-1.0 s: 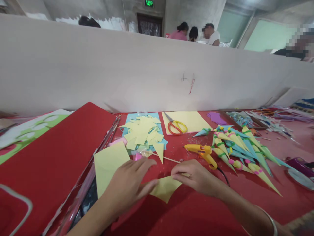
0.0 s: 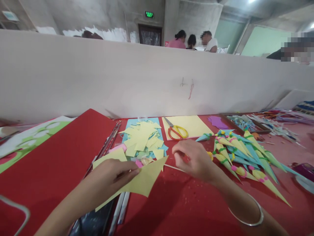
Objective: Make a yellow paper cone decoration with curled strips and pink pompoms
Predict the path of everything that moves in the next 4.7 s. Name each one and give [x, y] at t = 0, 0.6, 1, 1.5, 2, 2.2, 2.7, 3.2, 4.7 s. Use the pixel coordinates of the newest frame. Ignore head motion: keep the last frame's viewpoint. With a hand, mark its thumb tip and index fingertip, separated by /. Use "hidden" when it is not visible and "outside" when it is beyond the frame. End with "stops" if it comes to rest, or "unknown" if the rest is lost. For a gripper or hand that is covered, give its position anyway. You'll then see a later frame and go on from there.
creased yellow paper square: [145, 178] [163, 174] [163, 156] [160, 154] [158, 154] [161, 155] [168, 152] [161, 151] [158, 137]
left hand: [138, 171]/[130, 184] [153, 157]/[152, 167] [139, 143]/[142, 142] [153, 154]/[162, 138] [151, 147]/[160, 137] [155, 146]/[162, 140] [160, 152]/[162, 155] [159, 150]/[155, 157] [158, 141]/[148, 134]
right hand: [175, 157]/[172, 158] [167, 160]/[169, 168] [176, 146]/[179, 154] [170, 146]/[169, 152] [164, 168]/[163, 141] [162, 170]/[161, 143] [175, 141]/[164, 142] [174, 143]/[170, 132] [171, 143]/[172, 136]

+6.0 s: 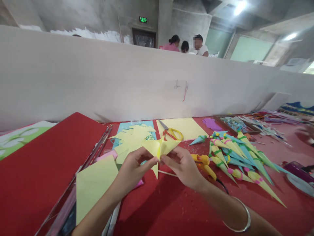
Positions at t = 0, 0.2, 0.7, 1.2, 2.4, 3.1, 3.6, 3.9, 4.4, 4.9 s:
creased yellow paper square: [160, 147] [159, 147] [158, 148] [156, 150] [152, 158] [153, 158] [155, 157] [161, 155] [164, 157] [160, 159]
left hand: [157, 158]/[154, 162] [155, 158]/[153, 164] [155, 159]/[154, 163] [159, 163]/[159, 163] [159, 158]/[153, 169] [160, 158]/[147, 175] [160, 156]/[151, 174] [160, 159]/[145, 173] [159, 159]/[149, 173] [155, 153]/[147, 170]
right hand: [162, 157]/[159, 158] [161, 157]/[158, 156] [161, 157]/[158, 154] [160, 158]/[158, 160] [165, 154]/[165, 157] [163, 159]/[168, 170] [164, 155]/[167, 167] [164, 158]/[167, 166] [166, 155]/[178, 167] [163, 161]/[168, 164]

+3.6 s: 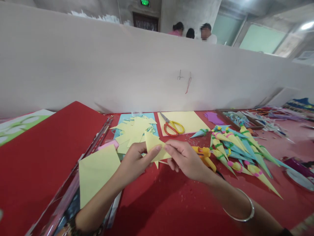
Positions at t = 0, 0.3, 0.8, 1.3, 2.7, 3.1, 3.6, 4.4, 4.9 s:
creased yellow paper square: [156, 147] [161, 145] [165, 147] [160, 150] [162, 148] [163, 148] [164, 148] [165, 148] [167, 147]
left hand: [160, 146]/[151, 163] [160, 149]/[145, 162] [159, 149]/[150, 162] [156, 144]/[147, 159] [164, 155]/[158, 163] [162, 151]/[154, 170] [160, 148]/[154, 170] [161, 149]/[155, 175] [159, 149]/[154, 174]
right hand: [165, 146]/[168, 158] [165, 148]/[167, 156] [167, 145]/[179, 157] [163, 151]/[169, 154] [165, 154]/[164, 150] [165, 150]/[165, 152] [163, 148]/[166, 152] [166, 146]/[181, 155] [169, 142]/[184, 151]

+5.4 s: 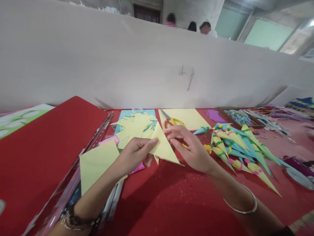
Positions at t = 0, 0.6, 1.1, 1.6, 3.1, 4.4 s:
creased yellow paper square: [162, 146] [164, 144] [164, 142] [169, 146] [167, 142] [158, 158]
left hand: [158, 141]/[151, 163] [158, 154]/[157, 170] [168, 152]/[162, 169] [169, 159]/[167, 175] [162, 145]/[154, 165] [157, 144]/[152, 165]
right hand: [172, 142]/[163, 139] [166, 149]/[171, 153] [166, 145]/[174, 143] [165, 156]/[161, 144] [165, 148]/[169, 160] [155, 166]/[167, 184]

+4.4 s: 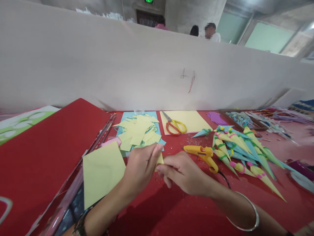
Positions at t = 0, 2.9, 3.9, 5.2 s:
creased yellow paper square: [160, 159] [147, 174] stops
yellow paper sheet: [104, 172] [173, 204] [179, 199] [177, 196]
right hand: [157, 168]/[169, 186] [190, 219]/[181, 225] [192, 207]/[192, 212] [172, 185]/[177, 187]

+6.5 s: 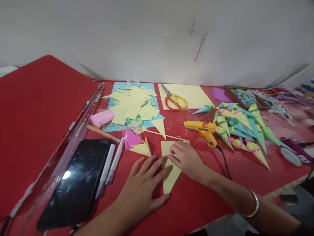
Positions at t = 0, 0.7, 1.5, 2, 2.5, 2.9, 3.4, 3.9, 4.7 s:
yellow paper sheet: [172, 167] [174, 163] [174, 163] [172, 165] [178, 169] [173, 198] [171, 186] [169, 173] [169, 174]
left hand: [166, 195]/[173, 169] [164, 197]/[173, 169] [162, 200]/[172, 168] [162, 191]/[164, 156] [166, 174]/[173, 170] [163, 169]/[169, 174] [155, 199]/[164, 192] [160, 189]/[154, 193] [155, 190]/[147, 199]
right hand: [169, 155]/[172, 157] [186, 194]/[173, 189] [197, 166]/[189, 156] [186, 165]/[180, 152] [195, 175]/[187, 159] [194, 189]/[181, 178] [180, 196]/[172, 183] [175, 181]/[179, 184] [172, 179]/[181, 180]

